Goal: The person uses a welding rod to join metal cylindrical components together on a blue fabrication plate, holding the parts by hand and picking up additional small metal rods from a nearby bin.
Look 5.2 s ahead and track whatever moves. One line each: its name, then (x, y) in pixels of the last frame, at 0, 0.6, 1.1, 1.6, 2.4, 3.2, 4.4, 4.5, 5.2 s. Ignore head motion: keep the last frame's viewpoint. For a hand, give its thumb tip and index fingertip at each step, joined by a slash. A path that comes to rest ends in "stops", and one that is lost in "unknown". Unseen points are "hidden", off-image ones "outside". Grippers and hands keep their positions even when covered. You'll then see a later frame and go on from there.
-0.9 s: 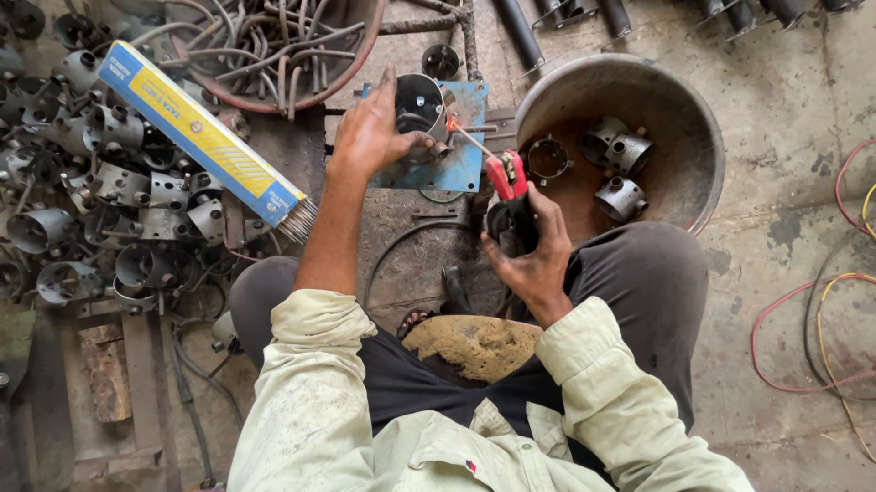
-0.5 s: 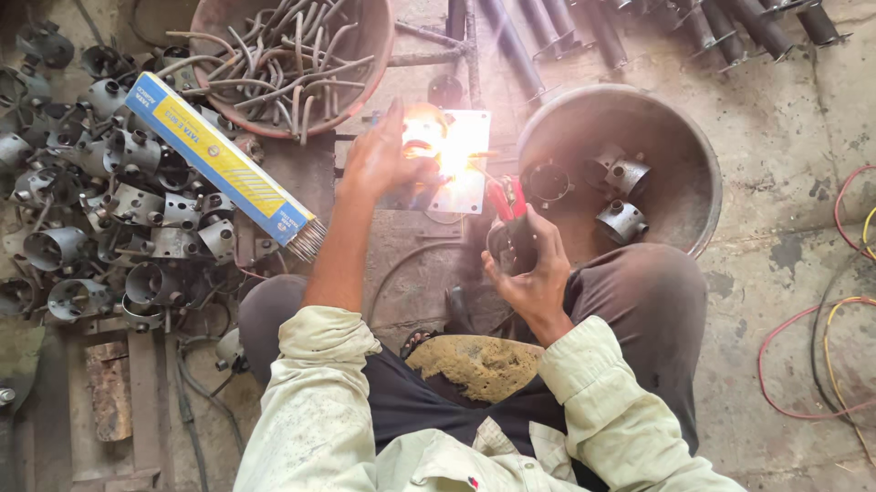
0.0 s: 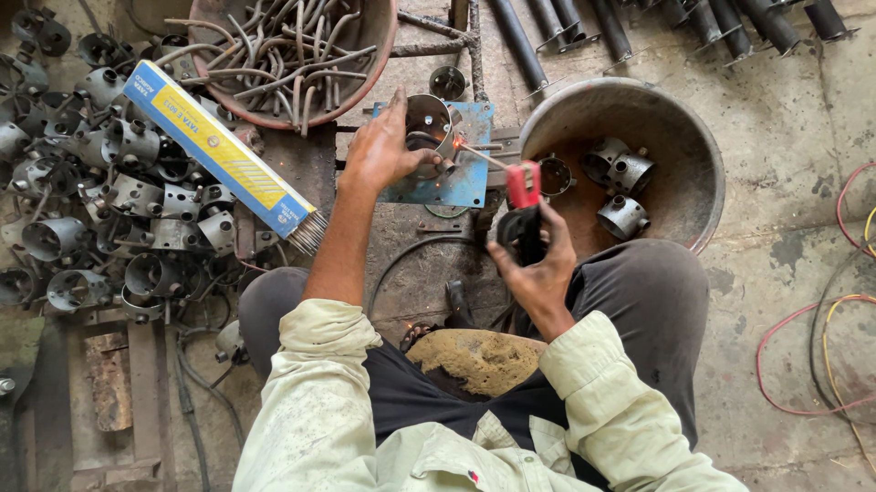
red and black electrode holder with welding rod: (523, 208) (479, 238) (527, 202) (522, 202) (606, 154) (562, 163) (548, 129) (546, 136) (525, 197)
right hand: (496, 242)/(540, 202) (494, 251)/(514, 208) (499, 239)/(546, 196) (494, 239)/(542, 195) (566, 180)/(611, 160) (568, 142)/(564, 150) (519, 161)/(544, 134) (531, 160)/(569, 130) (499, 236)/(544, 191)

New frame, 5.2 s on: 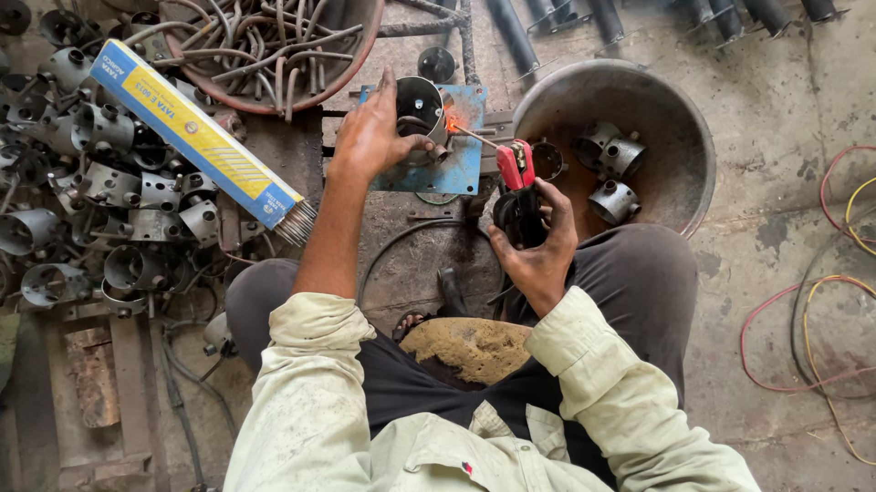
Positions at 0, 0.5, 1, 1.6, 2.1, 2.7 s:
left hand: (432, 153)/(381, 66) (425, 142)/(386, 67) (424, 145)/(383, 63) (414, 135)/(384, 63) (428, 136)/(388, 60) (426, 144)/(384, 61)

